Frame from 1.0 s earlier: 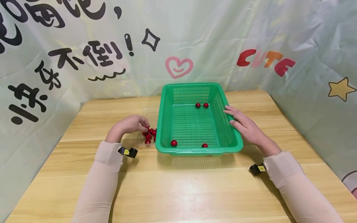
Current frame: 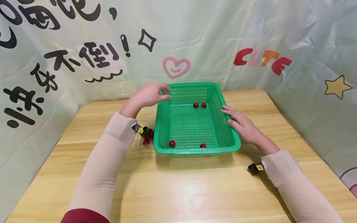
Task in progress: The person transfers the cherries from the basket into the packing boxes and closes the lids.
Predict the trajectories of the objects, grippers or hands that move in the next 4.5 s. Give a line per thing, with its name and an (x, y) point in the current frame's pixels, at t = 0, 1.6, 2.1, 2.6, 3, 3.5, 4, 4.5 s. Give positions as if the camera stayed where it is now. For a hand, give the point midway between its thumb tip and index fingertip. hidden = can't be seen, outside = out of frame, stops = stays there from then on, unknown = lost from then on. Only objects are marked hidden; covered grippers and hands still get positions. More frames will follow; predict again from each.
red cherry: (172, 144) (172, 144) hidden hidden hidden (181, 123) (173, 118) (163, 114)
left hand: (173, 96) (180, 141) (180, 139) (177, 135) (181, 130) (181, 124) (176, 121) (167, 118)

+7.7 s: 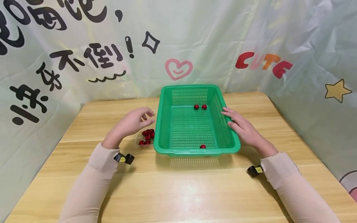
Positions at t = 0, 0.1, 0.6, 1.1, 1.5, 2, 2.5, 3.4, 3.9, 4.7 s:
left hand: (157, 119) (159, 115) (169, 104) (185, 89) (196, 84) (202, 89) (204, 98) (203, 110) (200, 114) (198, 115)

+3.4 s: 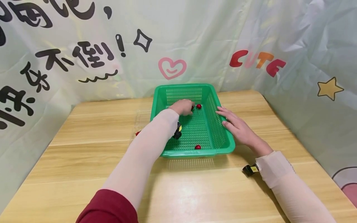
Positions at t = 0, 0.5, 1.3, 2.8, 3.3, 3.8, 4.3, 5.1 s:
red cherry: (192, 107) hidden hidden (187, 91) (174, 91) (162, 101) (154, 111) (152, 123)
left hand: (197, 110) (195, 114) (192, 115) (194, 94) (181, 96) (170, 105) (160, 113) (159, 125)

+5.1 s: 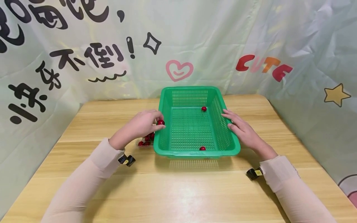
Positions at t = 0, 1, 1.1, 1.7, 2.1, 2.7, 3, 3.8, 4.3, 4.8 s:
red cherry: (160, 123) (149, 129) (148, 132) hidden hidden hidden hidden hidden hidden hidden
left hand: (166, 126) (154, 131) (153, 135) (152, 128) (164, 112) (192, 95) (201, 91) (210, 101) (208, 110) (209, 111)

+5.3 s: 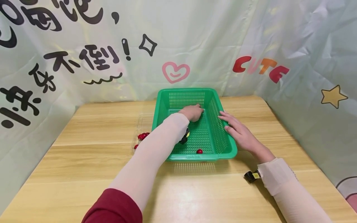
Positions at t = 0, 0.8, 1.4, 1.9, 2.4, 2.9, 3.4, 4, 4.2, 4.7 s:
red cherry: hidden hidden (193, 103) (172, 103) (156, 108) (145, 115) (136, 125) (137, 139) stops
left hand: (204, 112) (205, 115) (196, 108) (178, 108) (162, 112) (152, 119) (143, 128) (141, 137) (141, 132) (165, 125)

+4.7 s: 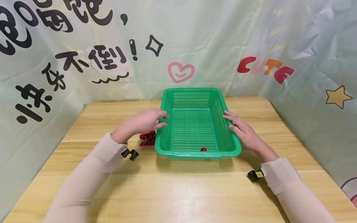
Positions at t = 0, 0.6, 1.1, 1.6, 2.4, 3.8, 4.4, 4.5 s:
red cherry: (204, 149) (204, 149) (204, 149) (204, 149) hidden (196, 123) (175, 111) (172, 111)
left hand: (170, 123) (198, 138) (200, 134) (210, 142) (211, 153) (198, 129) (180, 115) (177, 115)

